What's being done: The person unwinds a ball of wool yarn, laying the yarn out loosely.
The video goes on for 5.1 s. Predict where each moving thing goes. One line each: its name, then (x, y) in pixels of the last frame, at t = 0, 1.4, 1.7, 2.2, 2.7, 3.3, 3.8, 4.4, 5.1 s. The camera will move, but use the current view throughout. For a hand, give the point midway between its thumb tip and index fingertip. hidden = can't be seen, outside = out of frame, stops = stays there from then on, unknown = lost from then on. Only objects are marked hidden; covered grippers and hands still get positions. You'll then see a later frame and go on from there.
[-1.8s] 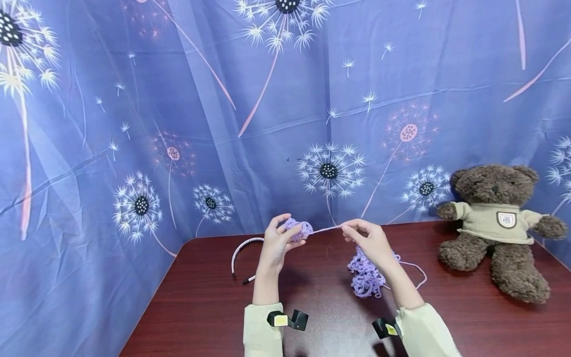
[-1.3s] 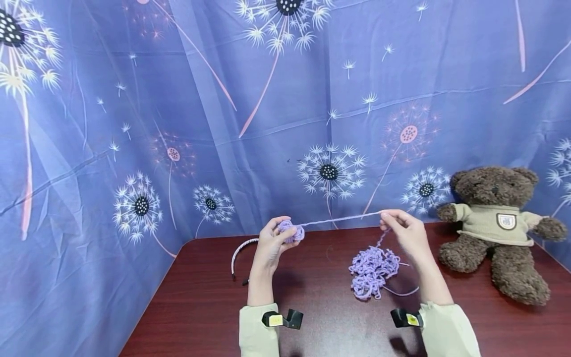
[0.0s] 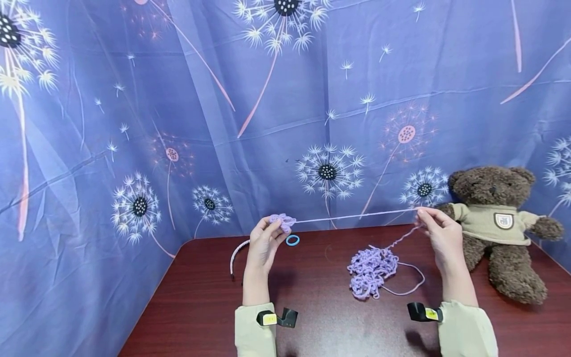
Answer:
purple wool yarn: (283, 222) (301, 218) (316, 221) (304, 215) (304, 229) (288, 229) (282, 230) (283, 227) (273, 228)
left hand: (282, 221) (298, 220) (310, 222) (297, 217) (295, 217) (288, 219) (286, 221) (285, 220) (271, 218)
right hand: (420, 208) (355, 219) (328, 233) (339, 228) (355, 217) (390, 206) (404, 208) (429, 208) (453, 208)

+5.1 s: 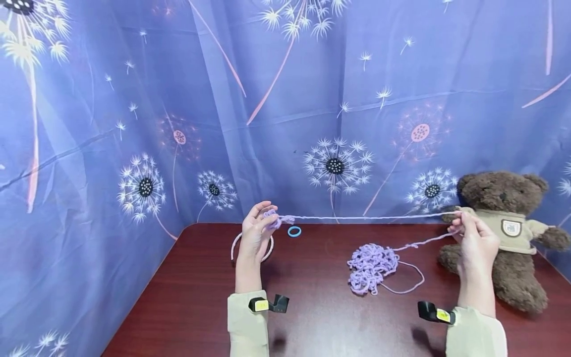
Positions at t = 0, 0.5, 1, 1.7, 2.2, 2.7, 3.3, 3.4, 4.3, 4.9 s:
purple wool yarn: (277, 219) (279, 218) (306, 223) (289, 217) (277, 218) (291, 217) (317, 222) (317, 222) (304, 212) (305, 220)
left hand: (276, 210) (274, 210) (307, 212) (292, 211) (281, 210) (296, 210) (321, 214) (320, 214) (307, 213) (304, 214)
right hand: (462, 211) (456, 214) (339, 222) (365, 219) (412, 211) (400, 209) (334, 225) (336, 223) (376, 209) (394, 207)

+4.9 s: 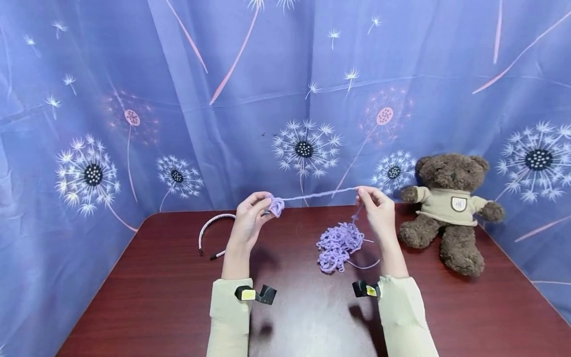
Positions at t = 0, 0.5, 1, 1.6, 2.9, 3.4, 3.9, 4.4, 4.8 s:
purple wool yarn: (276, 206) (272, 204) (252, 203) (251, 196) (279, 201) (286, 202) (281, 204) (271, 205) (268, 204)
left hand: (274, 200) (270, 197) (260, 198) (259, 192) (279, 199) (279, 199) (272, 199) (265, 199) (259, 198)
right hand: (361, 190) (373, 188) (391, 185) (370, 183) (327, 192) (340, 189) (345, 189) (358, 190) (368, 188)

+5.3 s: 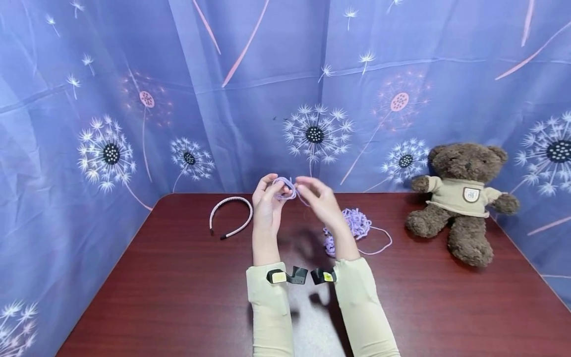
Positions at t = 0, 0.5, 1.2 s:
left hand: (281, 180) (277, 181) (268, 182)
right hand: (303, 182) (327, 182) (373, 174)

